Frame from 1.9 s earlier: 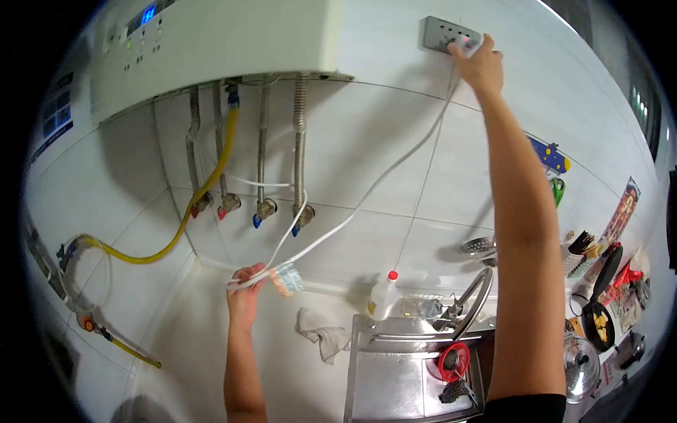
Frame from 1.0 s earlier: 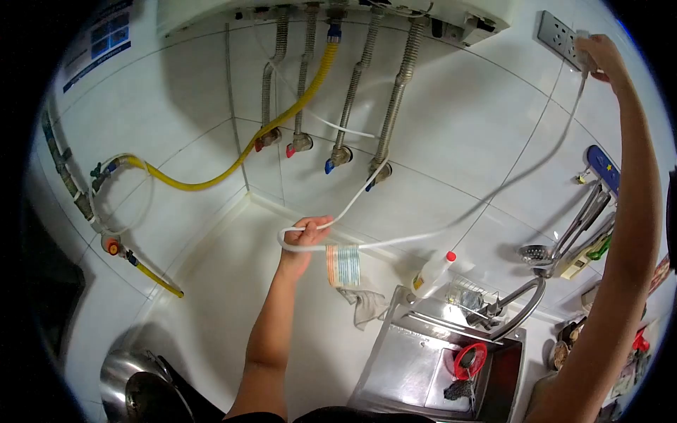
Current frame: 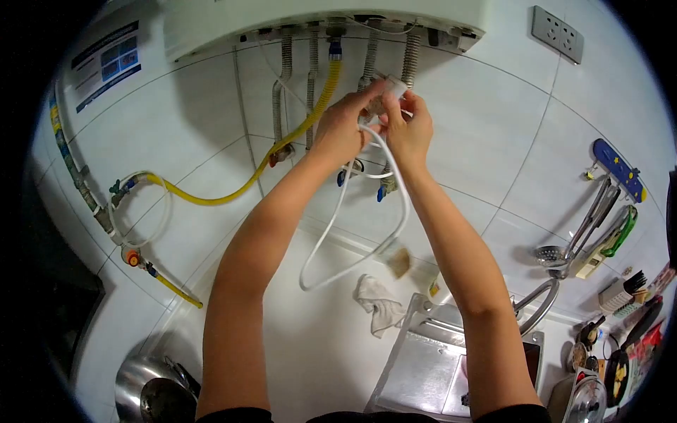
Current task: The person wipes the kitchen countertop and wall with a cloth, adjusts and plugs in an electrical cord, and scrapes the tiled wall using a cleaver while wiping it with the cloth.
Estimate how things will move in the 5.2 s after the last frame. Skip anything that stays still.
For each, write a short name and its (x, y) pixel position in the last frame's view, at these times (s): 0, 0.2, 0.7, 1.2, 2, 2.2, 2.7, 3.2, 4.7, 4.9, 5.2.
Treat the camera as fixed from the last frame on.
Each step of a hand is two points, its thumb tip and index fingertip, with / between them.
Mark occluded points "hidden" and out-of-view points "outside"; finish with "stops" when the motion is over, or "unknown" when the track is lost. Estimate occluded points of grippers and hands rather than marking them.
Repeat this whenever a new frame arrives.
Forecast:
white power plug with cord: (389, 92) (381, 85) (391, 81) (392, 76) (475, 92) (526, 130) (572, 215) (572, 249) hidden hidden (610, 336)
left hand: (380, 121)/(379, 86) (378, 107)/(379, 75) (391, 101)/(388, 72) (392, 100)/(392, 75) (332, 166)/(332, 157) (308, 183)/(308, 173) (327, 151)/(323, 160) (320, 137)/(319, 138) unknown
right hand: (387, 97)/(397, 96) (422, 90)/(419, 84) (409, 67)/(400, 57) (402, 75)/(390, 67) (473, 92)/(496, 98) (527, 131)/(541, 145) (576, 224)/(587, 238) (575, 258)/(585, 273) unknown

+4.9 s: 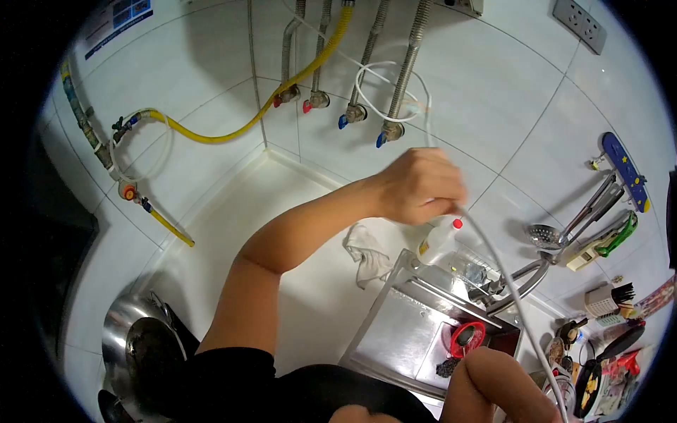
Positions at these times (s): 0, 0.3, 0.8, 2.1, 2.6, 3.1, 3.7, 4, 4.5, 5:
white power plug with cord: hidden (599, 315) (388, 42) (424, 27) (502, 52) (574, 184) (507, 329) (443, 274) (373, 32) (396, 2)

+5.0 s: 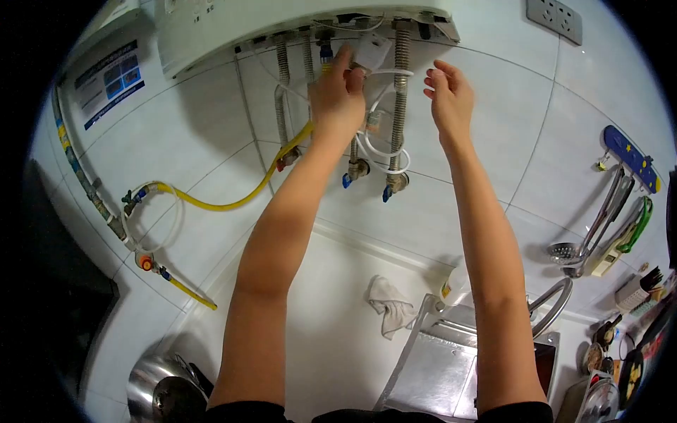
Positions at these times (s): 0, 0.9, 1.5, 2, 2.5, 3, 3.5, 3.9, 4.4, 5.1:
white power plug with cord: (370, 51) (406, 60) (446, 72) (482, 76) (574, 92) (581, 43) (565, 13) (567, 22) (559, 20) (547, 12)
left hand: (363, 70)/(346, 50) (378, 56)/(376, 52) (358, 79)/(353, 62) (363, 62)/(359, 54) (366, 68)/(373, 50) (541, 56)/(536, 30) (550, 30)/(549, 30) (491, 62)/(497, 37) (483, 55)/(482, 53) (501, 215)/(506, 205)
right hand: (434, 69)/(433, 62) (403, 63)/(400, 54) (452, 72)/(469, 70) (491, 77)/(506, 80) (579, 96)/(592, 103) (603, 57)/(611, 37) (552, 7)/(564, 21) (555, 27)/(566, 31) (551, 27)/(565, 26) (529, 25)/(555, 1)

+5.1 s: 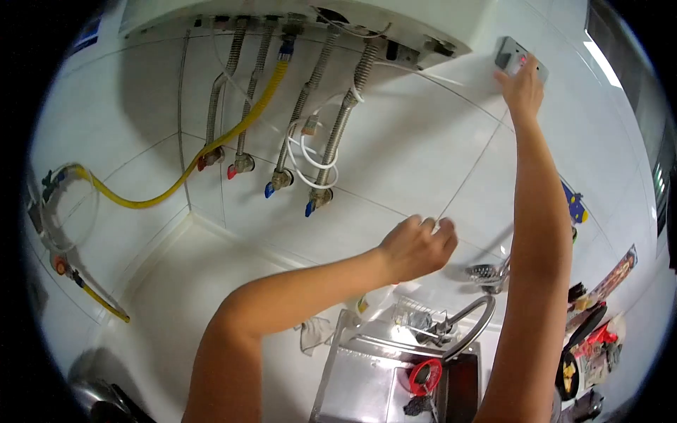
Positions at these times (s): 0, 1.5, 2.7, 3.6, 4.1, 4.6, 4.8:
off-white cleaning cloth: (315, 334) (297, 314) (286, 229) (328, 236) (342, 217) (364, 197) (379, 143)
left hand: (435, 240)/(441, 231) (331, 336)/(318, 316) (302, 236)/(287, 228) (337, 253)/(334, 241) (342, 238)/(343, 226) (364, 217)/(367, 202) (382, 160)/(374, 139)
right hand: (496, 70)/(532, 56) (399, 314)/(377, 305) (304, 332)/(310, 320) (306, 331)/(315, 318) stops

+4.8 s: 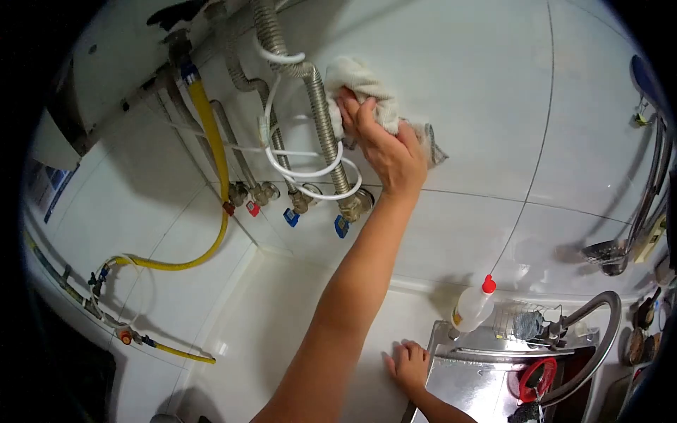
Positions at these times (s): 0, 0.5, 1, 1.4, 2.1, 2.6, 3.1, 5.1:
off-white cleaning cloth: (372, 104) (365, 27) (364, 30) (438, 31) (542, 48) (447, 118) (408, 330) hidden
left hand: (407, 126)/(372, 101) (392, 43)/(350, 6) (384, 34)/(344, 15) (446, 51)/(420, 8) (512, 68)/(545, 42) (442, 135)/(457, 98) (393, 337)/(408, 310) unknown
right hand: (388, 360)/(400, 345) (389, 361)/(400, 348) (390, 362)/(401, 350) (391, 362)/(402, 349) (393, 362)/(403, 349) (361, 416)/(366, 407) outside unknown

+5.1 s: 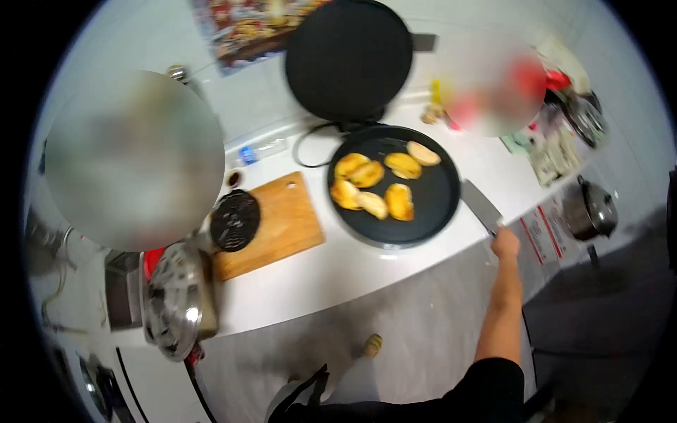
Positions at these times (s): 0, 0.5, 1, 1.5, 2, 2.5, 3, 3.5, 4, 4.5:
steel cleaver with black handle: (482, 208) (514, 250) (63, 262) (52, 260) (43, 227) (41, 206) (41, 205) (41, 208) stops
left hand: (200, 422)/outside (155, 419)/(157, 416) unknown
right hand: (499, 241)/(502, 238) (455, 321)/(481, 322) (77, 293)/(56, 274) (54, 249)/(46, 253) (47, 219)/(40, 220) (45, 199)/(39, 201) (46, 199)/(39, 201) (46, 202)/(40, 202) stops

